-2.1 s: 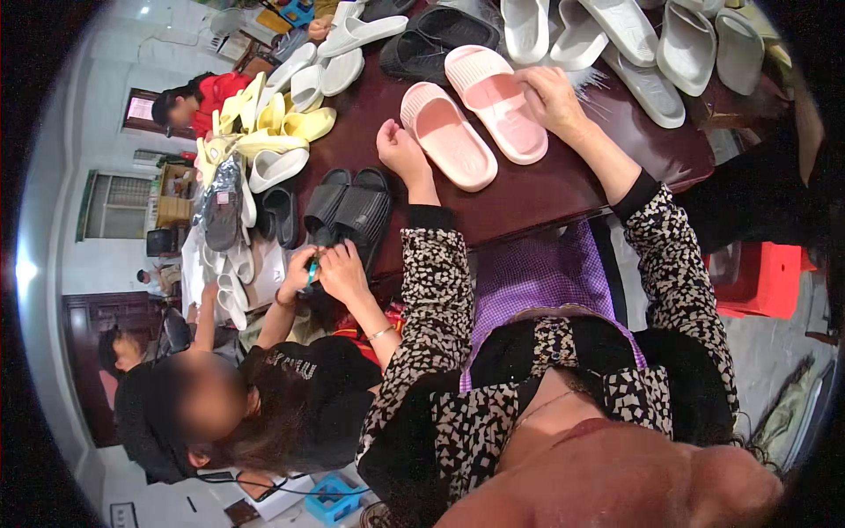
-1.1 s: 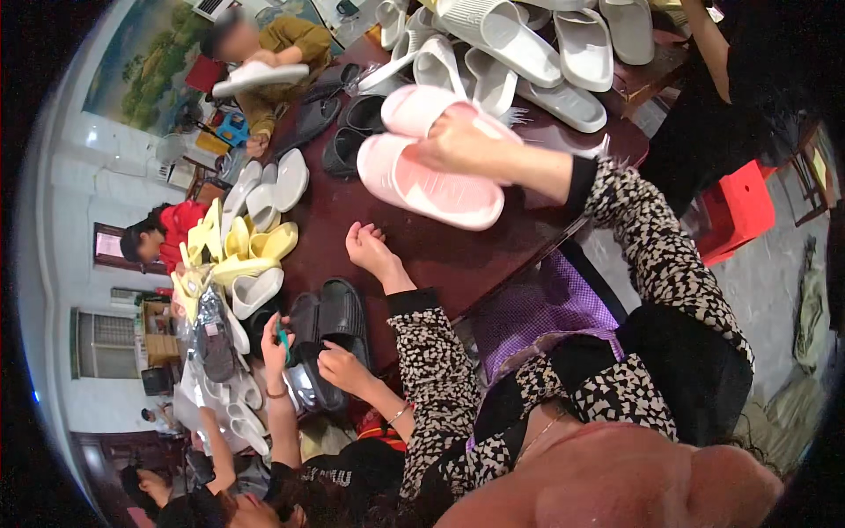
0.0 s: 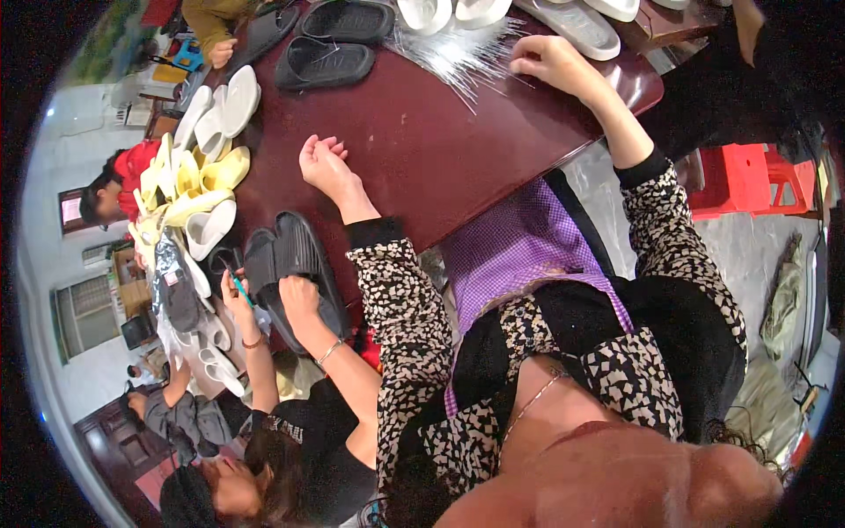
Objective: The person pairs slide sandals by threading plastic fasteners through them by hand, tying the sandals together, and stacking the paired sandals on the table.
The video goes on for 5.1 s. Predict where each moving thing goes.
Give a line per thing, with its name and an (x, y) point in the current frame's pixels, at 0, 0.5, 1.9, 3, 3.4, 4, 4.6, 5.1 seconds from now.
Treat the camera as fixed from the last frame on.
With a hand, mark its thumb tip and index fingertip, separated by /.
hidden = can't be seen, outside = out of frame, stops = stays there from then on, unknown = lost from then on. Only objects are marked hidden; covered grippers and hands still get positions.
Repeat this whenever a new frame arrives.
clear plastic loop fastener: hidden (508, 59) (514, 136) (401, 135) (428, 185) (369, 192) (426, 207) (440, 162)
left hand: (319, 141)/(316, 135) (319, 136)/(316, 130) (482, 125)/(480, 122) (397, 157)/(402, 157) (427, 210)/(431, 211) (380, 211)/(387, 209) (417, 205)/(420, 203) (428, 223)/(426, 221)
right hand: (513, 65)/(516, 58) (519, 65)/(520, 62) (553, 146)/(550, 141) (430, 75)/(418, 53) (432, 78)/(420, 55) (425, 146)/(409, 135) (413, 140)/(411, 154) (416, 43)/(411, 61)

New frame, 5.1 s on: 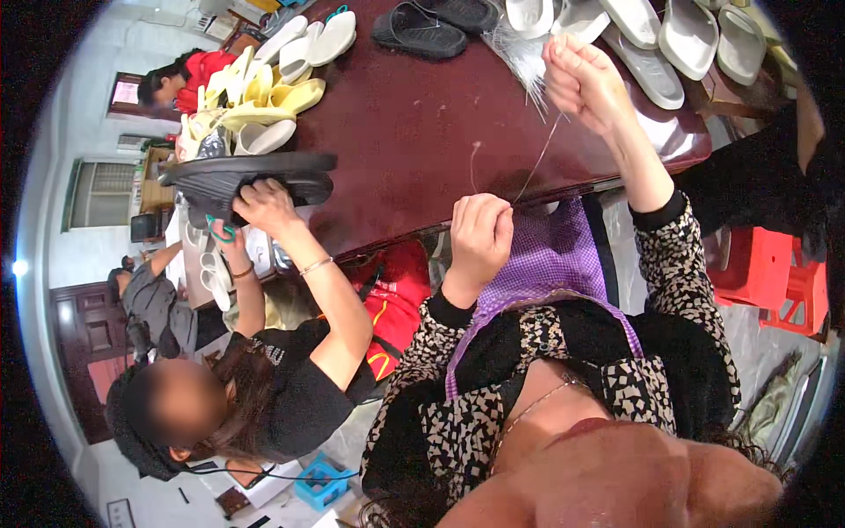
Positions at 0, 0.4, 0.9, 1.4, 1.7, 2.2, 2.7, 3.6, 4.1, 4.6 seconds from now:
clear plastic loop fastener: (540, 156) (515, 127) (538, 128) (548, 133) (550, 131) (547, 135) (561, 144) (573, 121) (574, 121) (552, 130)
left hand: (504, 209)/(504, 206) (497, 202)/(495, 200) (489, 178)/(486, 174) (493, 178)/(490, 175) (489, 179)/(487, 176) (489, 188)/(489, 186) (501, 194)/(500, 190) (458, 203)/(440, 190) (490, 180)/(476, 162) (552, 164)/(560, 162)
right hand: (557, 45)/(547, 58) (482, 42)/(479, 52) (484, 79)/(482, 86) (501, 81)/(495, 84) (509, 71)/(502, 75) (506, 86)/(500, 90) (507, 101)/(504, 107) (530, 73)/(524, 79) (532, 63)/(525, 67) (525, 69)/(520, 73)

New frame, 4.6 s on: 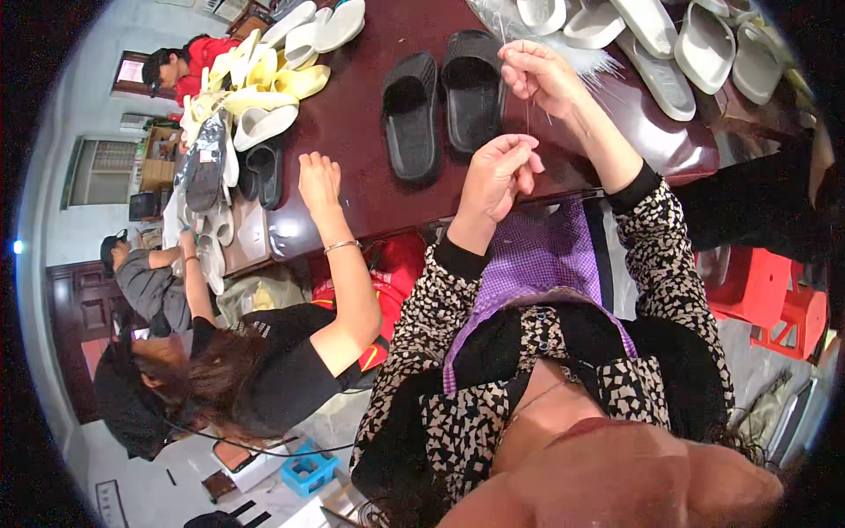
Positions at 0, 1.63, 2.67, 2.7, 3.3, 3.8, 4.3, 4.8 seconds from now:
pair of black slide sandals: (444, 106) (444, 106) (444, 106) (444, 106) (524, 165) (529, 155) (528, 150) (533, 147)
clear plastic loop fastener: (528, 114) (512, 62) (489, 61) (489, 61) (498, 60) (483, 50) (480, 31) (500, 32)
left hand: (526, 147)/(533, 145) (463, 107)/(458, 111) (475, 94)/(470, 93) (476, 93)/(470, 93) (496, 107)/(493, 107) (510, 101)/(504, 100) (498, 104)/(495, 99) (487, 41)/(485, 29)
right hand: (507, 52)/(501, 55) (519, 52)/(521, 50) (490, 11)/(494, 6) (486, 12)/(489, 8) (471, 37)/(471, 35) (473, 36)/(471, 35) (472, 15)/(475, 17) (498, 32)/(497, 33)

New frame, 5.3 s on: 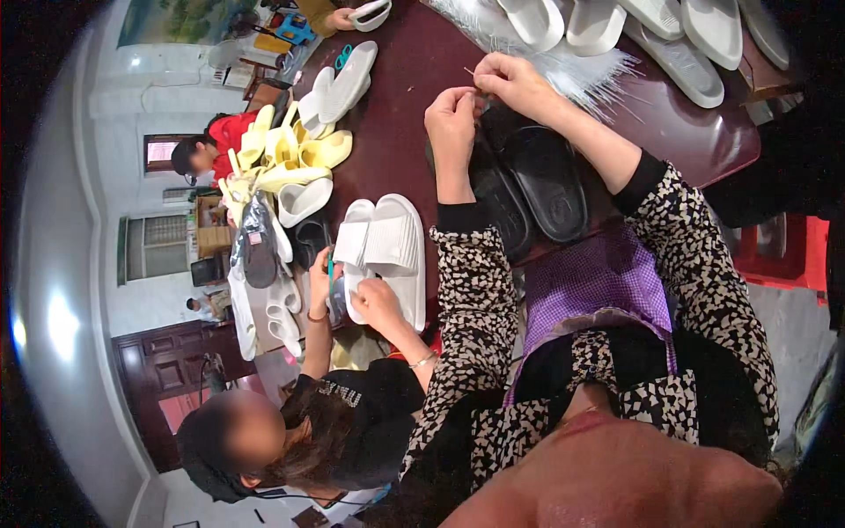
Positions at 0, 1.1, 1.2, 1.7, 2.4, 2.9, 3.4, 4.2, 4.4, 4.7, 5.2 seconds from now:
pair of black slide sandals: (522, 182) (522, 182) (522, 182) (522, 182) (522, 182) (522, 182) (522, 182) (507, 177) (532, 144) outside hidden
clear plastic loop fastener: (473, 82) (476, 100) (475, 100) (479, 104) (478, 107) (474, 111) (474, 111) (463, 106) hidden hidden hidden
left hand: (472, 93)/(477, 92) (466, 97)/(468, 95) (465, 96)/(467, 94) (468, 102)/(476, 100) (471, 109)/(478, 108) (469, 112)/(475, 108) (408, 151)/(405, 145) (414, 146)/(412, 140) (415, 148)/(414, 141) (422, 149)/(422, 142) (426, 151)/(426, 146)
right hand: (479, 80)/(479, 81) (486, 102)/(489, 101) (486, 101)/(488, 101) (488, 105)/(489, 104) (486, 108)/(487, 107) (481, 109)/(480, 108) (485, 93)/(479, 85) (498, 169)/(505, 163) (542, 122)/(540, 114) unknown

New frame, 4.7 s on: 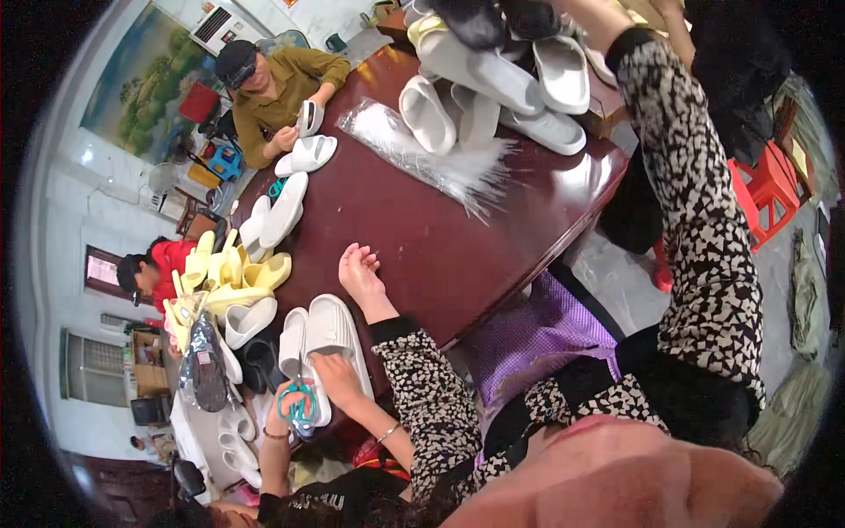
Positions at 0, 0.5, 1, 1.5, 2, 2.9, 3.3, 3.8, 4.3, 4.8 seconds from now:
clear plastic loop fastener: hidden hidden hidden (480, 208) (517, 219) (440, 198) (394, 213) (409, 282) (429, 322) (435, 304)
right hand: outside (530, 95)/(523, 90) (485, 199)/(473, 196) (488, 202)/(484, 201) (533, 217)/(528, 217) (449, 166)/(436, 157) (449, 185)/(436, 159) (442, 177)/(436, 157) (447, 180)/(437, 160) (435, 268)/(428, 266)

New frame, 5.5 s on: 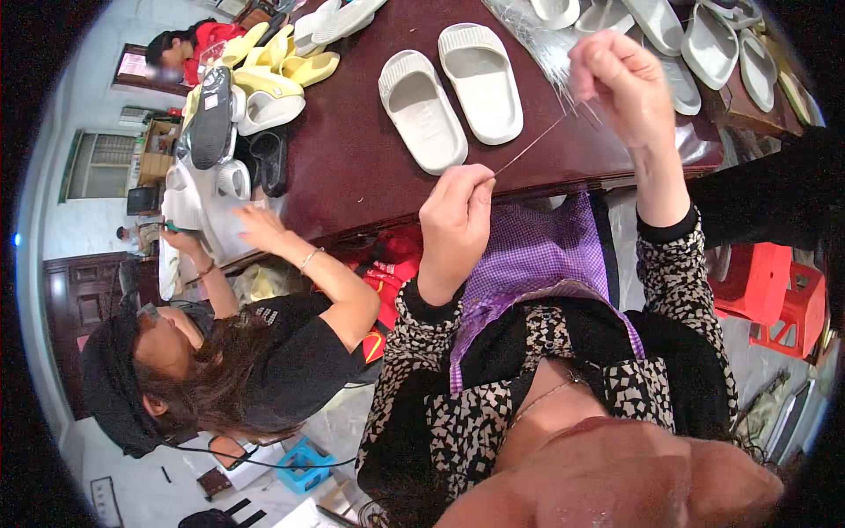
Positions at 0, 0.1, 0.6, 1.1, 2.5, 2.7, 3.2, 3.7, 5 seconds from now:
pair of off-white slide sandals: (452, 96) (452, 96) (452, 96) (452, 96) (509, 122) (514, 131) (525, 138) (522, 139) (512, 137)
clear plastic loop fastener: (533, 143) (545, 137) (519, 137) (489, 75) (501, 29) (513, 30) (478, 45) (495, 40) (467, 16)
left hand: (489, 187)/(489, 176) (487, 181)/(487, 172) (472, 159)/(472, 156) (466, 106)/(465, 106) (491, 102)/(492, 101) (496, 108)/(496, 106) (509, 115)/(511, 113) (494, 113)/(495, 105) (459, 24)/(460, 24)
right hand: (588, 48)/(574, 57) (607, 42)/(590, 48) (517, 95)/(519, 102) (503, 60)/(507, 64) (515, 34)/(512, 28) (526, 35)/(521, 30) (487, 42)/(481, 38) (501, 20)/(496, 16) (485, 22)/(483, 23)

